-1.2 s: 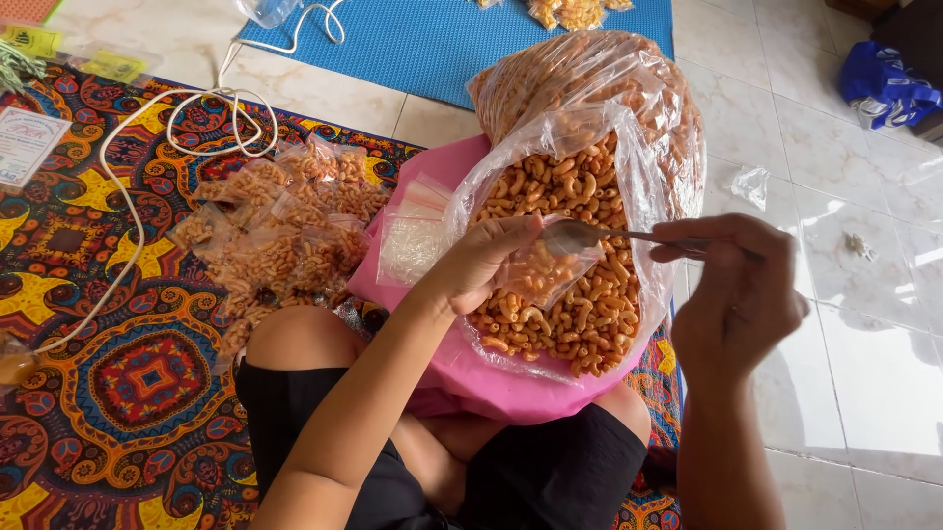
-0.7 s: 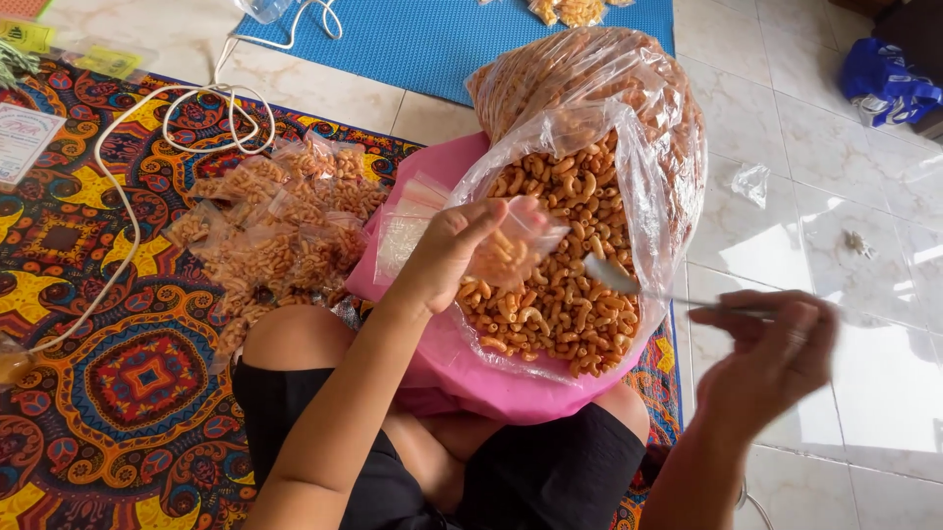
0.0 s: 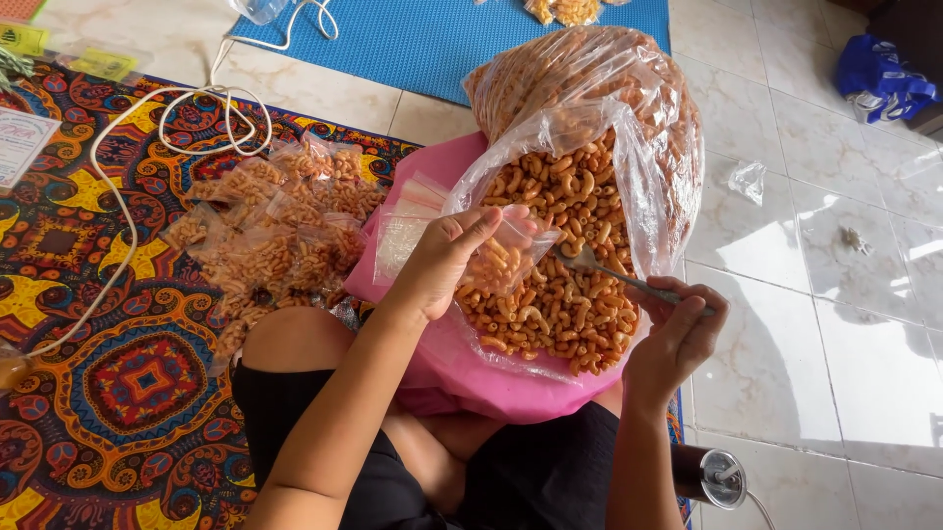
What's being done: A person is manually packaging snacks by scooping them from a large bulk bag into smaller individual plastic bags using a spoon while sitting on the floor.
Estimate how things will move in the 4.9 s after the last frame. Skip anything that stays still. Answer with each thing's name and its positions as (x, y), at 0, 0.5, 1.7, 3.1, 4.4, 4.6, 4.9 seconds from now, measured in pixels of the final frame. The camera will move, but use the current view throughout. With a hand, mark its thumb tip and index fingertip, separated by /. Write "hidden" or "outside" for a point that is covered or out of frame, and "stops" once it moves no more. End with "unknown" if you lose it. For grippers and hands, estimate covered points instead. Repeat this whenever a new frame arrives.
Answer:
metal spoon: (631, 281) (682, 268) (688, 248) (630, 346) (681, 437) (681, 438) (669, 438)
small clear zip bag of snacks: (505, 256) (522, 266) (537, 266) (557, 285) (270, 219) (267, 207) hidden
left hand: (501, 212)/(523, 214) (516, 226)/(537, 241) (531, 223)/(554, 242) (578, 288)/(588, 266) (260, 203)/(260, 202) (281, 207)/(260, 187) (402, 203)/(383, 219)
right hand: (706, 300)/(685, 292) (780, 284)/(766, 278) (810, 257)/(792, 239) (598, 292)/(608, 295) (703, 371)/(688, 368) (703, 373)/(690, 371) (693, 377)/(677, 374)

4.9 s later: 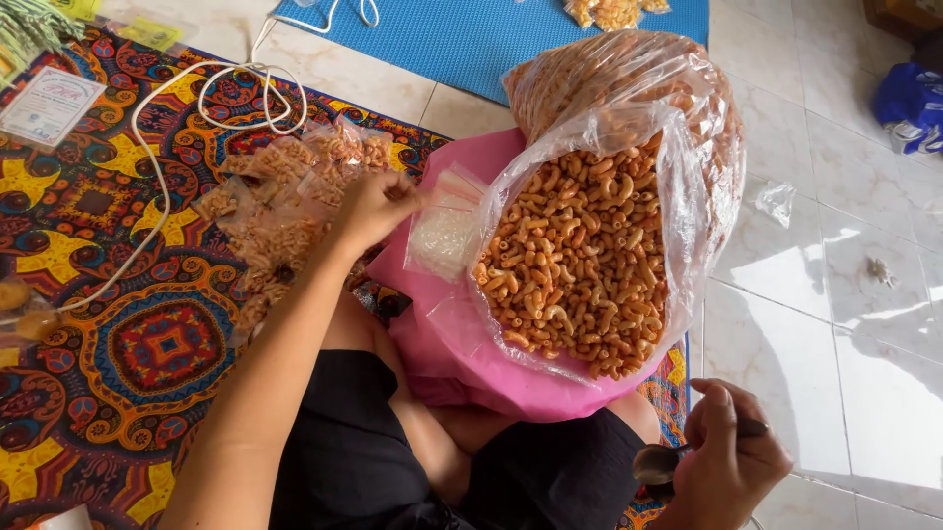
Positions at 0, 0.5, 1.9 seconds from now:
metal spoon: (688, 452) (683, 463) (641, 423)
small empty clear zip bag: (443, 228) (433, 231) (567, 388)
left hand: (429, 194)/(407, 209) (423, 203)/(421, 187) (563, 396)/(581, 371)
right hand: (717, 392)/(700, 388) (704, 396)/(686, 393) (585, 389)/(611, 382)

